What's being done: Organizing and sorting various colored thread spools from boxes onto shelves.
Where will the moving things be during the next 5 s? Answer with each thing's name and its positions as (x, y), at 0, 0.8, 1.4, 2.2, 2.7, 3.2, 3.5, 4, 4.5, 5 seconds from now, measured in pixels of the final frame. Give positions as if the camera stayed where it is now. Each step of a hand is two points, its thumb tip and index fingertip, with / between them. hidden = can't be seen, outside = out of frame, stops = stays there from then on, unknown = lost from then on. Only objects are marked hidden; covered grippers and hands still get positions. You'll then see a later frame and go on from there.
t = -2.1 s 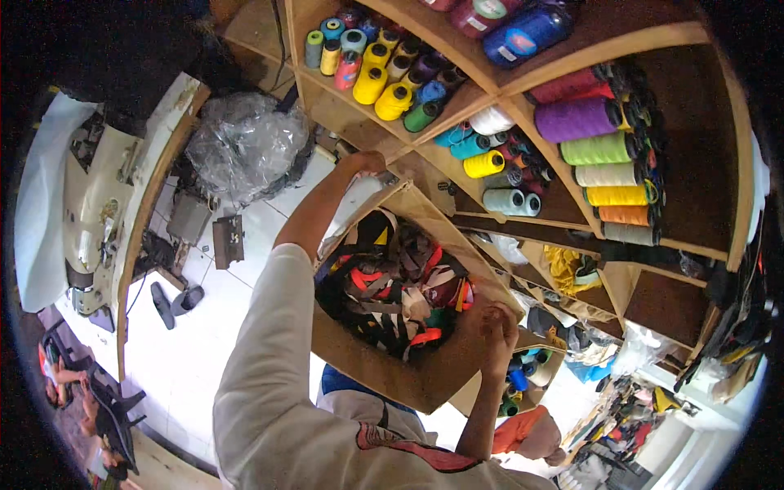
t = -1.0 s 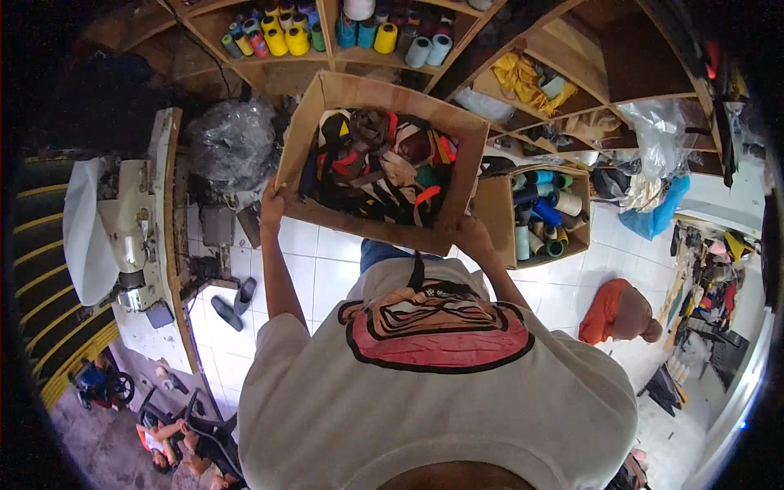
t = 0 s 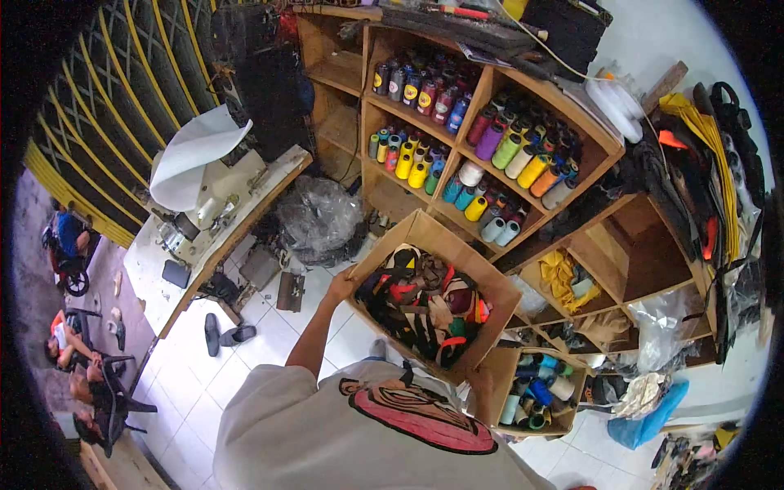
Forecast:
green thread spool: hidden hidden (528, 404) (466, 391) (344, 426) (312, 389) (288, 335) (330, 264) (326, 229) (327, 199)
left hand: (355, 276)/(358, 262) (462, 397)/(468, 395) (470, 423)/(471, 420) (428, 419)/(432, 393) (338, 429)/(344, 416) (317, 405)/(303, 379) (285, 350)/(278, 325) (241, 384)/(245, 390) (213, 327)/(216, 334) (215, 315)/(219, 322)
right hand: (466, 360)/(471, 363) (493, 406)/(495, 399) (521, 408)/(536, 392) (481, 402)/(465, 390) (359, 431)/(338, 427) (315, 411)/(309, 383) (284, 359)/(286, 325) (318, 277)/(326, 263) (313, 231)/(324, 228) (316, 201)/(325, 201)

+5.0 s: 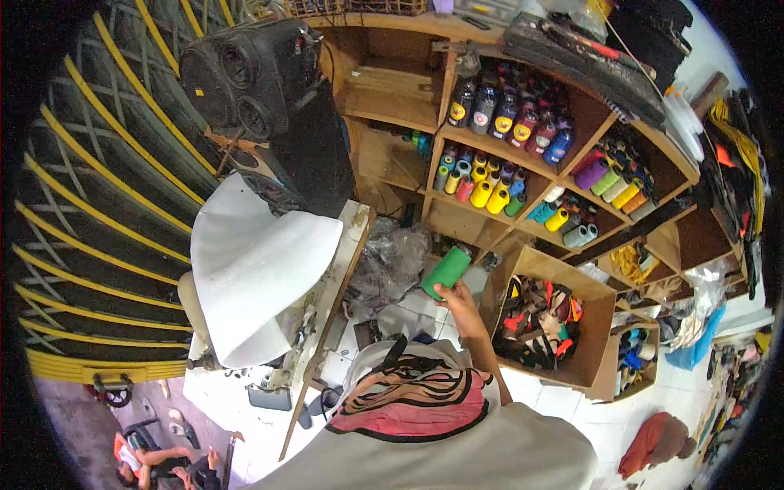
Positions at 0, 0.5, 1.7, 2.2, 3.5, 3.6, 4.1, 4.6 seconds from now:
green thread spool: (446, 273) (459, 233) (423, 69) hidden hidden hidden hidden hidden
left hand: (317, 405)/(323, 410) (444, 262)/(434, 230) (433, 70)/(408, 63) (431, 53)/(422, 42) (430, 51)/(425, 45) (431, 50)/(427, 44) (427, 41)/(424, 37) (419, 47)/(418, 44)
right hand: (439, 282)/(439, 274) (455, 255)/(456, 237) (445, 173)/(439, 150) (450, 165)/(446, 153) (457, 177)/(452, 169) (460, 178)/(455, 170) (465, 186)/(459, 175) (457, 188)/(453, 175)

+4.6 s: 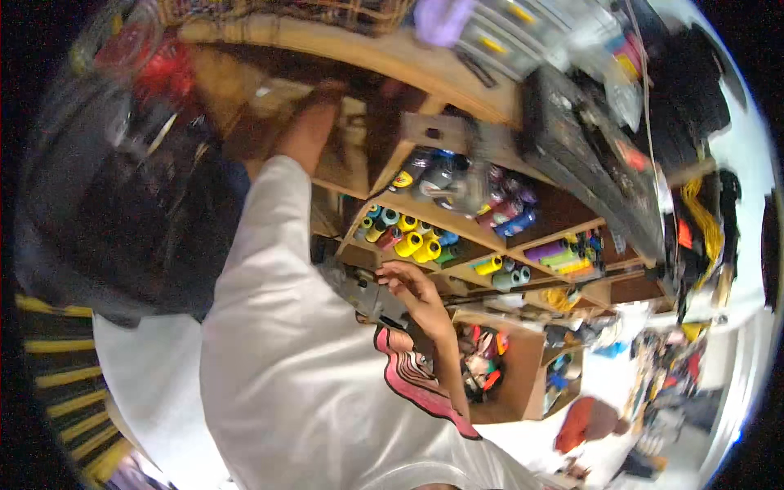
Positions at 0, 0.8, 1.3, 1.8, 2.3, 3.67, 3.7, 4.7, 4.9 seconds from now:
left hand: (353, 51)/(353, 45) (326, 92)/(329, 84) (477, 293)/(481, 289) (572, 353)/(574, 352) (590, 349)/(588, 348) (541, 384)/(536, 372) (541, 383)/(538, 372) (545, 416)/(539, 416) (531, 425)/(526, 423)
right hand: (392, 281)/(386, 262) (467, 353)/(469, 340) (513, 464)/(516, 456) (542, 478)/(543, 473) (577, 438)/(576, 433) (545, 380)/(547, 367) (545, 379)/(547, 366) (536, 385)/(536, 373) (539, 381)/(542, 371)

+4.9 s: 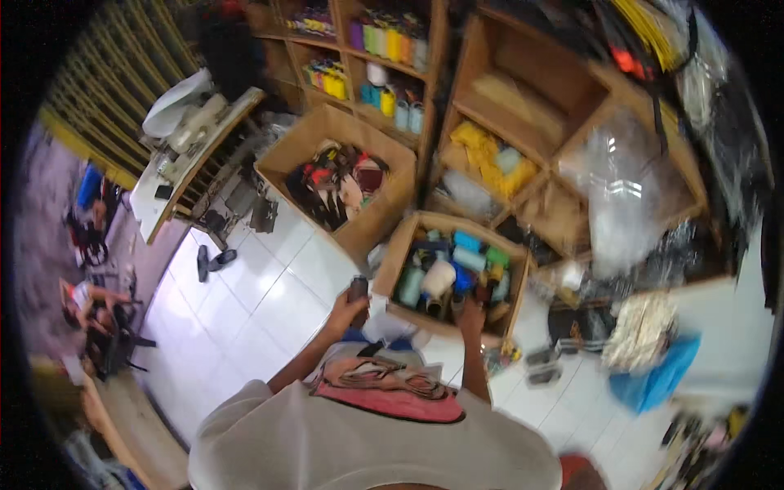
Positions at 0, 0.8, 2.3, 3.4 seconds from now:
dark brown thread spool: (358, 300) (284, 292) (211, 125) (233, 108)
beige thread spool: hidden (344, 230) (239, 112) (306, 22)
left hand: (367, 295)/(365, 294) (284, 303)/(290, 280) (211, 126)/(222, 109) (232, 112)/(243, 99)
right hand: (460, 305)/(465, 287) (342, 219)/(361, 206) (231, 120)/(241, 115) (300, 29)/(308, 29)

